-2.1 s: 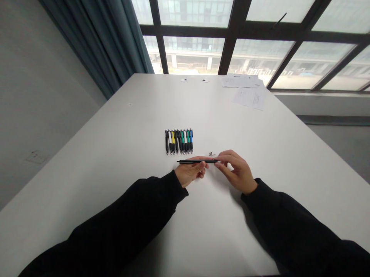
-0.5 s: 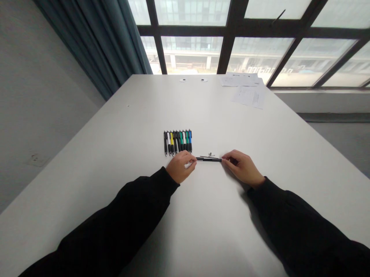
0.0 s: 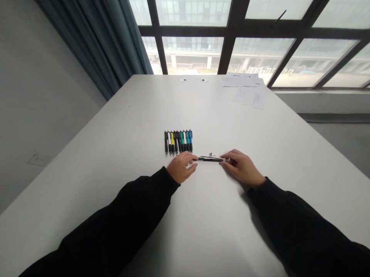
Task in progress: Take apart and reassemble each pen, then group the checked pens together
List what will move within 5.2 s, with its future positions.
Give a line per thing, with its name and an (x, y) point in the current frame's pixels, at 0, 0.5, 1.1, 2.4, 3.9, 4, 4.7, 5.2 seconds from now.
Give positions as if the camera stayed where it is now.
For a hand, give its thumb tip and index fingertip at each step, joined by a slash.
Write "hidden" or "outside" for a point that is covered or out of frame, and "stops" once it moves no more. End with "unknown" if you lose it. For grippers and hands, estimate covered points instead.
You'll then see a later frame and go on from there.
black pen: (207, 159) (206, 164) (207, 182) (204, 185) (202, 185) (202, 184) (202, 184) (204, 180)
thin ink refill: (211, 157) (211, 157) (212, 158) (228, 153) (228, 156) (229, 161) (227, 158) hidden
left hand: (195, 164)/(198, 160) (201, 168)/(202, 165) (212, 180)/(210, 176) stops
right hand: (223, 163)/(220, 159) (223, 161)/(222, 164) (221, 161)/(218, 159) (237, 146)/(235, 149) (239, 150)/(239, 153) (238, 151)/(239, 154) (238, 149)/(240, 152) (216, 163)/(217, 163)

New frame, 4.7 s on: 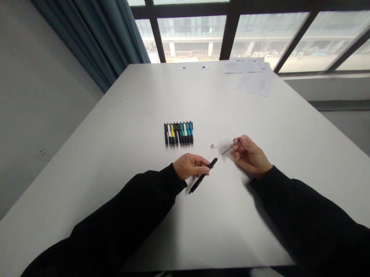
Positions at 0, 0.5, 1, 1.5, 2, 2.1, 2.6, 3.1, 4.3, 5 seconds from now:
silver pen tip: (212, 145) (212, 145) (212, 145) (212, 145) (212, 145) (212, 145) (212, 145) (212, 145) (212, 145) (220, 143)
small pen spring: (214, 147) (214, 147) (214, 147) (217, 147) (221, 154) (220, 154) (221, 154) (220, 158) hidden hidden
left hand: (213, 172)/(212, 168) (212, 170)/(213, 166) (213, 168)/(213, 163) (211, 164)/(214, 161) (213, 170)/(214, 167) (214, 170)/(214, 167) (214, 170)/(215, 168) (214, 170)/(214, 169) (214, 171)/(215, 169) (212, 166)/(212, 165)
right hand: (241, 139)/(243, 142) (218, 154)/(219, 154) (218, 159)/(213, 150) (219, 149)/(219, 151) (226, 152)/(225, 150) (225, 152)/(223, 152) (224, 151)/(225, 153) (221, 155)/(223, 156) (222, 162)/(217, 156) (222, 144)/(217, 142)

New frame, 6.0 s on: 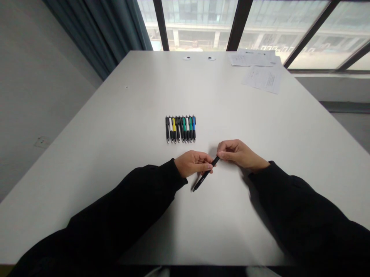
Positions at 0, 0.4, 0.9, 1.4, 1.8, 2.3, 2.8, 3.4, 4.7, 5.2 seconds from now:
black pen: (206, 173) (208, 172) (207, 171) (207, 173) (208, 165) (213, 146) (221, 160) (210, 148) (244, 130) (244, 129)
silver pen tip: (219, 155) (221, 155) (219, 152) (219, 155) (211, 142) hidden hidden hidden hidden hidden
left hand: (216, 168)/(215, 167) (217, 168)/(214, 166) (216, 167)/(213, 165) (217, 169)/(213, 166) (214, 160)/(210, 157) (209, 150)/(203, 149) (225, 170)/(218, 170) (217, 153)/(211, 157) (199, 141)/(195, 134) (198, 140)/(195, 139)
right hand: (218, 154)/(223, 158) (218, 146)/(221, 161) (218, 150)/(215, 154) (216, 152)/(224, 160) (218, 151)/(218, 158) (225, 144)/(221, 141) (227, 135)/(222, 147) (209, 156)/(218, 161) (245, 139)/(249, 145) (240, 138)/(248, 148)

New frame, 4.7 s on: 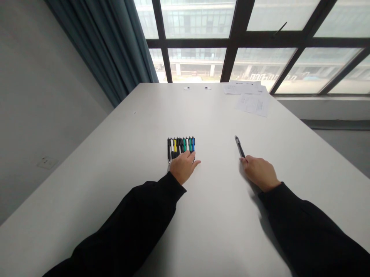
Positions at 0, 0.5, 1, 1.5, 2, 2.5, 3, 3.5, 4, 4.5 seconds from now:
blue pen: (194, 148) (194, 149) (203, 158) (209, 170) (200, 174) (201, 174) (201, 173) (201, 175) (201, 175) (212, 183)
silver pen tip: hidden hidden hidden hidden (183, 172) (184, 173) (184, 174) (184, 175) (184, 176) (202, 198)
left hand: (199, 161)/(195, 155) (198, 161)/(195, 159) (198, 166)/(203, 171) (196, 171)/(198, 170) (185, 176)/(183, 171) (185, 175)/(183, 174) (184, 173)/(183, 177) (184, 172)/(183, 180) (184, 172)/(183, 182) (205, 195)/(204, 198)
right hand: (242, 159)/(247, 165) (237, 158)/(246, 167) (230, 166)/(235, 171) (228, 169)/(226, 170) (220, 177)/(220, 175) (221, 174)/(221, 176) (222, 172)/(224, 178) (222, 173)/(225, 182) (222, 172)/(226, 183) (226, 164)/(226, 172)

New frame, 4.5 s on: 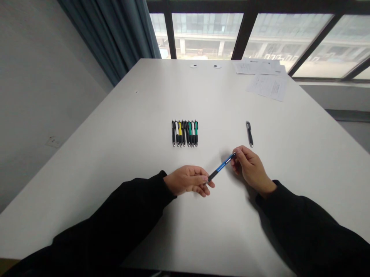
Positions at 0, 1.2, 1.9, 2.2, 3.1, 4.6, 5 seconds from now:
blue pen: (221, 167) (194, 172) (193, 166) (193, 164) (194, 162) stops
silver pen tip: (207, 181) (217, 168) (216, 164) stops
left hand: (212, 179)/(209, 181) (216, 171)/(205, 178) (214, 161)/(208, 175) (214, 161)/(211, 174) (215, 163)/(213, 166) (217, 169)/(214, 166) (217, 168)/(213, 167)
right hand: (235, 149)/(233, 158) (220, 165)/(223, 181) (219, 163)/(218, 169) (218, 165)/(218, 165) (217, 168)/(217, 165) (218, 169)/(218, 168) (219, 172)/(220, 171)

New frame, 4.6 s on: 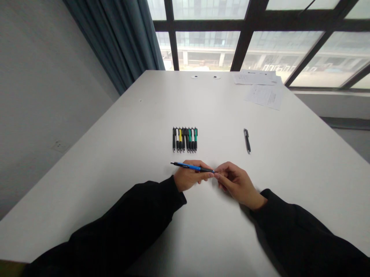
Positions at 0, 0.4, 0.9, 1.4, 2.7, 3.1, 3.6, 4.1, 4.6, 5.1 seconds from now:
blue pen: (193, 167) (193, 166) (192, 162) (186, 163) (184, 161) stops
silver pen tip: (214, 172) (215, 172) (215, 172) (224, 170) (219, 162) stops
small pen spring: hidden hidden hidden hidden (225, 170) (220, 164) stops
thin ink refill: hidden hidden hidden hidden (209, 167) (209, 166) (210, 166) (210, 166) (212, 168) (222, 165)
left hand: (215, 175)/(212, 172) (215, 174)/(211, 173) (213, 171)/(209, 170) (210, 171)/(206, 168) (206, 168)/(203, 166) (206, 168)/(203, 166) (206, 168)/(203, 166) (207, 168)/(204, 166) (209, 169)/(205, 166) (206, 165)/(202, 163)
right hand: (216, 175)/(216, 174) (217, 177)/(218, 177) (217, 177)/(218, 177) (226, 173)/(225, 174) (228, 173)/(228, 174) (226, 167)/(224, 167) (224, 166)/(223, 166) (224, 166)/(223, 166) (223, 170)/(219, 167) (234, 170)/(233, 171)

